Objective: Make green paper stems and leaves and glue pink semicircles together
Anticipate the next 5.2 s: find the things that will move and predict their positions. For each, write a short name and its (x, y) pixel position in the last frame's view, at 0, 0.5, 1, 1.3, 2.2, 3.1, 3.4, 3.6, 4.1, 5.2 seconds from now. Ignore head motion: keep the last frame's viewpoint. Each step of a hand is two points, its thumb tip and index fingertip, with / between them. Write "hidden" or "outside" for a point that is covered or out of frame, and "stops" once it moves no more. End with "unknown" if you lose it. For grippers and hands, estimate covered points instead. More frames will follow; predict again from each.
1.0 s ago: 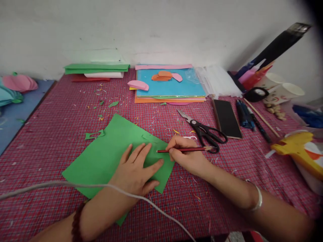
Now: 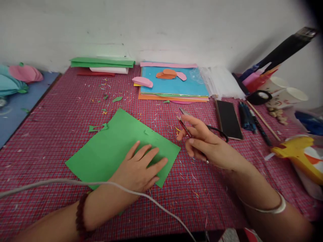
red pencil: (192, 138) (195, 140) (186, 146) (185, 146) (191, 146) (192, 144) (189, 146) (188, 146) (189, 145) (185, 151)
right hand: (188, 140)/(181, 119) (180, 137)/(170, 142) (173, 147)/(171, 150) (172, 147)/(170, 150) (178, 150)/(177, 156) (180, 146)/(178, 151) (177, 148)/(176, 153) (175, 147)/(174, 153) (177, 146)/(175, 151) (173, 151)/(170, 155)

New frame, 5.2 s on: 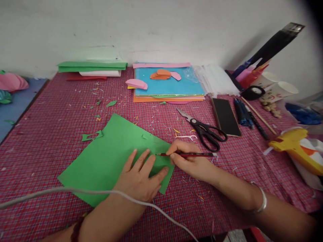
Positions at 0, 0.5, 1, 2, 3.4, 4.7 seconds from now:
red pencil: (186, 155) (192, 153) (191, 153) (197, 144) (171, 134) (171, 134)
small green paper leaf: (157, 155) (159, 156) (159, 156) hidden (176, 149) (174, 152)
left hand: (160, 182)/(168, 169) (159, 183)/(168, 170) (159, 183)/(167, 169) (160, 158)/(164, 160) (155, 131)/(151, 127) (173, 148)/(169, 158)
right hand: (173, 155)/(170, 159) (179, 156)/(178, 162) (177, 155)/(176, 162) (189, 149)/(189, 152) (183, 149)/(185, 154) (176, 161)/(182, 163)

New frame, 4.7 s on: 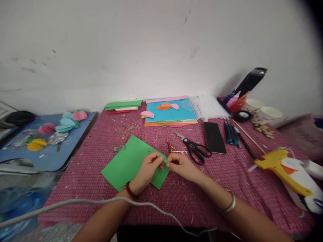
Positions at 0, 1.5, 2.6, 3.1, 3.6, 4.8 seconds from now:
large green paper sheet: (132, 165) (132, 165) (132, 165) (132, 165) (132, 165) (149, 131)
small green paper leaf: (165, 160) (120, 125) stops
left hand: (164, 157)/(162, 164) (121, 121)/(121, 122) unknown

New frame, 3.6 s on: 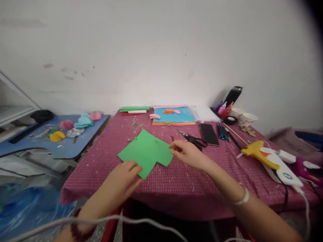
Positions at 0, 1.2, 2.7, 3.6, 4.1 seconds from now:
large green paper sheet: (145, 151) (160, 122) (139, 103) stops
green paper offcut: (131, 139) (131, 139) (131, 139) (133, 135) (160, 145)
left hand: (139, 179)/(143, 173) (133, 135)/(117, 114) (120, 101)/(124, 103) (133, 137)/(127, 138) (159, 144)/(155, 147)
right hand: (171, 152)/(169, 148) (179, 125)/(182, 126) (182, 137)/(183, 140) (168, 150)/(169, 153) (166, 140)/(162, 144)

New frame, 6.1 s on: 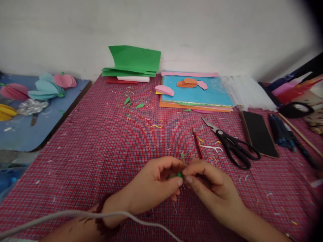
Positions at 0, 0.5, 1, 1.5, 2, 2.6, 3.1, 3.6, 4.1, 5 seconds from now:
green paper offcut: (180, 176) (180, 178) (186, 183) (187, 172) (190, 175) (194, 178) (197, 185) (171, 157) (152, 135) (152, 135)
stack of pink and yellow paper semicircles: (165, 90) (165, 90) (165, 90) (165, 90) (165, 90) (165, 90) (165, 90) (165, 90) (162, 89) (159, 134)
left hand: (185, 181)/(189, 172) (181, 180)/(183, 188) (180, 181)/(183, 193) (182, 180)/(181, 192) (183, 176)/(190, 189) (186, 184)/(193, 192) (192, 188)/(187, 196) (178, 202)/(181, 153) (120, 136)/(125, 127) (149, 151)/(154, 130)
right hand: (187, 176)/(184, 179) (188, 181)/(184, 185) (191, 187)/(183, 189) (187, 178)/(189, 185) (188, 184)/(188, 192) (188, 176)/(187, 170) (184, 193)/(185, 182) (185, 180)/(179, 186) (157, 100)/(158, 82) (156, 115)/(154, 118)

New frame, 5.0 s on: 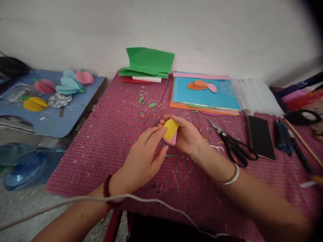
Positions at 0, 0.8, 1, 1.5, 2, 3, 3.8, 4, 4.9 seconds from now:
stack of pink and yellow paper semicircles: (171, 131) (190, 157) (200, 162) (201, 162) (196, 160) (185, 149) (185, 146) (183, 144) (154, 135)
left hand: (164, 145)/(169, 128) (164, 158)/(170, 143) (109, 134)/(81, 108) (62, 127)/outside (76, 123)/(42, 105) (90, 94)/(39, 82) unknown
right hand: (170, 116)/(168, 118) (184, 149)/(181, 142) (193, 151)/(190, 146) (196, 151)/(193, 146) (199, 147)/(192, 143) (187, 137)/(182, 134) (187, 135)/(182, 132) (188, 130)/(182, 131) (211, 133)/(204, 130)

